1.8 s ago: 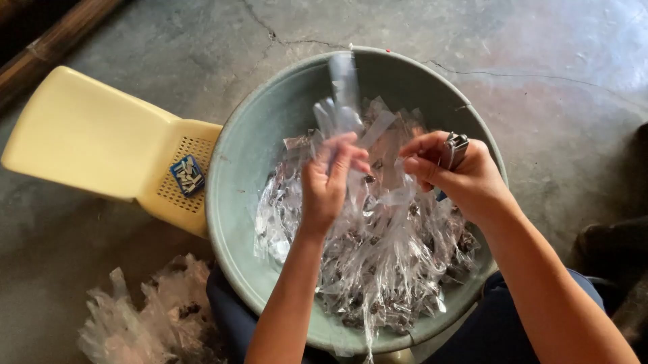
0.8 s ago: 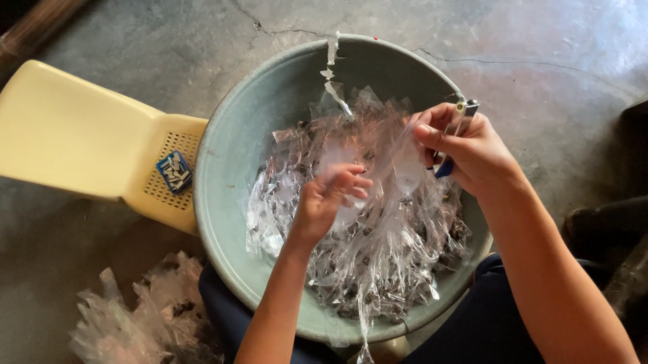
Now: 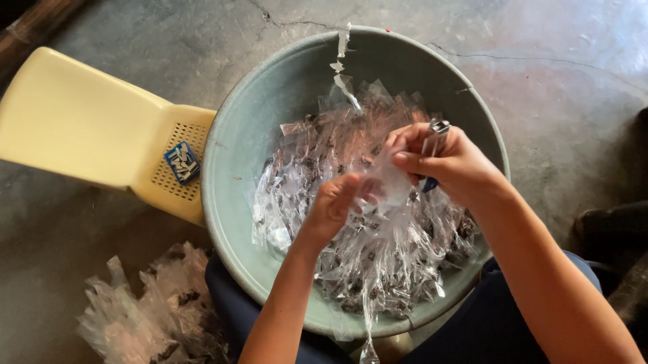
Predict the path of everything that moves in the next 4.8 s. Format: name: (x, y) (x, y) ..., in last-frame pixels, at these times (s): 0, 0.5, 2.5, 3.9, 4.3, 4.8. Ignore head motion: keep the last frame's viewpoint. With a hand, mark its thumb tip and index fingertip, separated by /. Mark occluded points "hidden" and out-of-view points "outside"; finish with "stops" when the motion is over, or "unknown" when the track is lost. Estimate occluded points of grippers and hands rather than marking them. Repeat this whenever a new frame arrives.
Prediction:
metal stapler with blue handle: (434, 147) (414, 160) (422, 186) (452, 150) (438, 142) (426, 149)
bunch of clear plastic packets: (388, 184) (378, 198) hidden hidden hidden hidden
left hand: (354, 176)/(379, 190) (385, 211)/(373, 186) (144, 333)/(132, 336) (311, 143)/(315, 146) (368, 147)/(374, 136) (366, 159)/(388, 170)
right hand: (390, 161)/(390, 150) (379, 185)/(381, 171) (405, 197)/(415, 203) (415, 160)/(414, 161) (404, 151)/(406, 140) (391, 172)/(387, 147)

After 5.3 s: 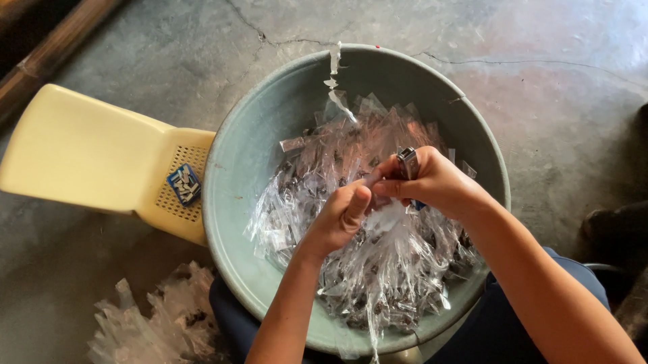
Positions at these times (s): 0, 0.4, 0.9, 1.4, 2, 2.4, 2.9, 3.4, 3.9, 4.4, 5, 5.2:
metal stapler with blue handle: (409, 168) (414, 162) (490, 150) (431, 153) (431, 150) (416, 159) (446, 136) (440, 171) (435, 161) (456, 134) (426, 158) (435, 149)
bunch of clear plastic packets: (377, 197) (369, 190) (411, 178) (395, 175) (389, 179) (386, 180) (265, 219) hidden hidden hidden hidden hidden
bunch of clear plastic packets: hidden hidden hidden hidden hidden hidden hidden hidden (407, 182) (414, 155) (386, 169) (395, 168)
left hand: (363, 190)/(387, 197) (355, 182)/(381, 184) (374, 193)/(368, 188) (371, 159)/(384, 159) (384, 186)/(399, 209) (381, 193)/(386, 214) (259, 283)/(261, 265) outside (304, 153)/(296, 142) (354, 156)/(352, 155) (372, 192)/(375, 170) (373, 203)/(378, 182)
right hand: (376, 192)/(375, 178) (376, 182)/(381, 171) (432, 164)/(439, 152) (401, 171)/(398, 145) (393, 156)/(400, 149) (394, 137)/(374, 158) (424, 116)/(427, 136) (432, 188)/(442, 194) (416, 174)/(413, 169) (416, 142)/(417, 144) (393, 158)/(387, 151) (401, 146)/(398, 139)

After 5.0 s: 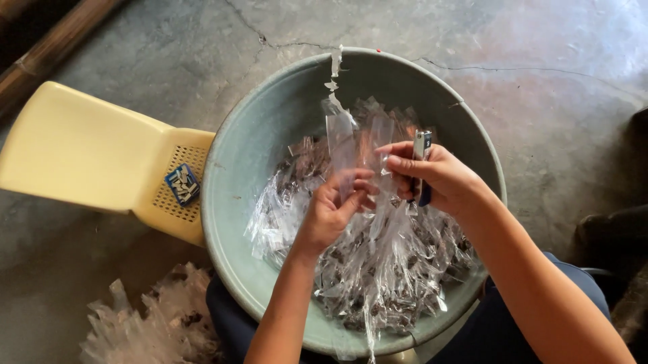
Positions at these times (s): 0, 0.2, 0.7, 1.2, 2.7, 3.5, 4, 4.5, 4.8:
metal stapler with blue handle: (422, 162) (431, 153) (418, 168) (435, 156) (442, 158) (425, 156) (408, 173) (421, 150) (421, 154)
bunch of clear plastic packets: (383, 172) (392, 171) (379, 194) (388, 184) (391, 177) (385, 187) (378, 179) (361, 226) (68, 327)
left hand: (368, 194)/(372, 172) (369, 206)/(375, 185) (362, 182)/(359, 181) (371, 204)/(375, 169) (344, 164)/(349, 162) (393, 200)/(404, 209) (372, 190)/(377, 214) (328, 269)/(334, 266) (103, 348)/(100, 346)
right hand: (390, 161)/(384, 154) (398, 149)/(395, 143) (382, 187)/(380, 169) (396, 165)/(394, 148) (403, 171)/(402, 165) (388, 180)/(391, 172) (388, 144)/(367, 153) (407, 124)/(410, 155) (405, 162)/(420, 174)

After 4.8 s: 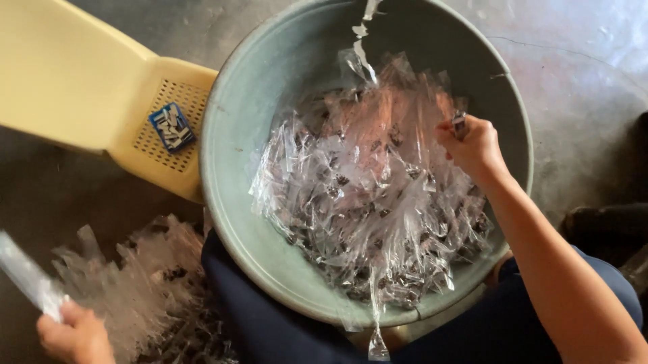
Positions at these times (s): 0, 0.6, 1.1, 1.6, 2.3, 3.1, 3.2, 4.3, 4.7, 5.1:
metal stapler with blue handle: (459, 126) (375, 133) (504, 134) (479, 144) (464, 183) (415, 178) (440, 171) (465, 161) (549, 161) (534, 143)
bunch of clear plastic packets: hidden hidden (446, 155) (420, 159) (391, 143) (351, 136) (326, 110) (408, 183) (435, 173) (430, 163)
left hand: (76, 303)/(73, 299) (152, 235)/(138, 218) (299, 157)/(285, 154) (384, 141)/(370, 122) (415, 164)/(406, 147) (333, 117)/(342, 97) (345, 123)/(352, 94) (431, 206)/(423, 178) (331, 187)/(342, 190) (288, 160)/(265, 156)
right hand: (437, 132)/(454, 149) (357, 135)/(361, 136) (462, 130)/(462, 124) (444, 152)/(442, 139) (439, 178)/(438, 175) (397, 194)/(397, 183) (408, 185)/(408, 179) (424, 178)/(424, 165) (483, 163)/(492, 159) (472, 154)/(479, 144)

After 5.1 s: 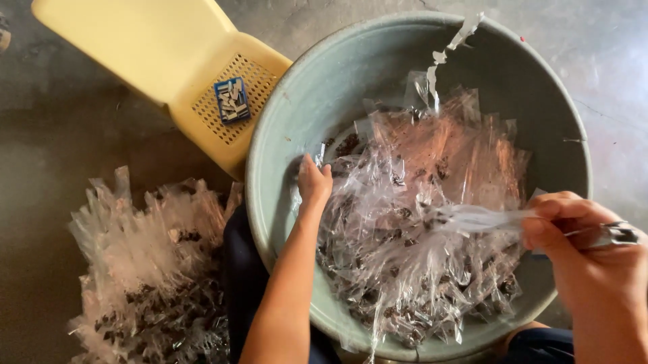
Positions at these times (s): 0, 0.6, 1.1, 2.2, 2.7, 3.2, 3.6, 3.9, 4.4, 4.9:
metal stapler with blue handle: (605, 236) (554, 234) (568, 215) (564, 199) (486, 230) (490, 215) (608, 240) (595, 224) (543, 223) (536, 220)
bunch of clear plastic packets: (481, 218) (482, 244) (488, 228) (382, 223) hidden hidden hidden hidden hidden hidden
bunch of clear plastic packets: hidden hidden hidden hidden hidden (453, 212) (513, 221) (517, 218) (477, 228) (482, 229)
left hand: (326, 165)/(305, 154) (477, 242)/(490, 240) (485, 235)/(480, 260) (322, 282)/(333, 261) (156, 297)/(144, 308) (286, 135)/(283, 123) (430, 156)/(419, 129) (415, 149)/(414, 146) (470, 222)/(478, 196) (457, 243)/(481, 215)
right hand: (530, 224)/(541, 216) (503, 220)/(502, 213) (504, 213)/(514, 206) (567, 162)/(544, 193) (460, 227)/(466, 237) (462, 223)/(463, 212) (535, 227)/(541, 219) (534, 211)/(535, 209) (507, 208)/(496, 184) (501, 207)/(495, 192)

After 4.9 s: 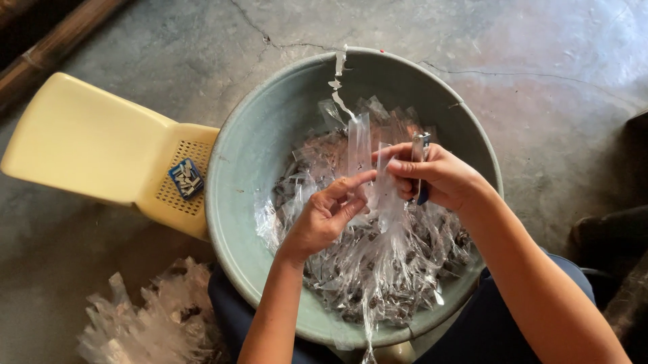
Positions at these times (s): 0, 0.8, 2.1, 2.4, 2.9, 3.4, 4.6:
metal stapler with blue handle: (420, 164) (432, 160) (476, 143) (419, 166) (435, 164) (416, 168) (458, 147)
bunch of clear plastic packets: (389, 187) (386, 194) (406, 151) (391, 202) (389, 197) (380, 199) (159, 237)
left hand: (364, 203)/(370, 175) (377, 205)/(375, 187) (337, 188)/(336, 190) (359, 175)/(333, 146) (363, 215)/(377, 207) (398, 213)/(401, 205) (183, 294)/(184, 285)
right hand: (392, 165)/(386, 156) (395, 173)/(395, 159) (427, 147)/(432, 144) (390, 185)/(388, 157) (393, 179)/(397, 171) (384, 191)/(387, 185) (432, 132)/(443, 146)

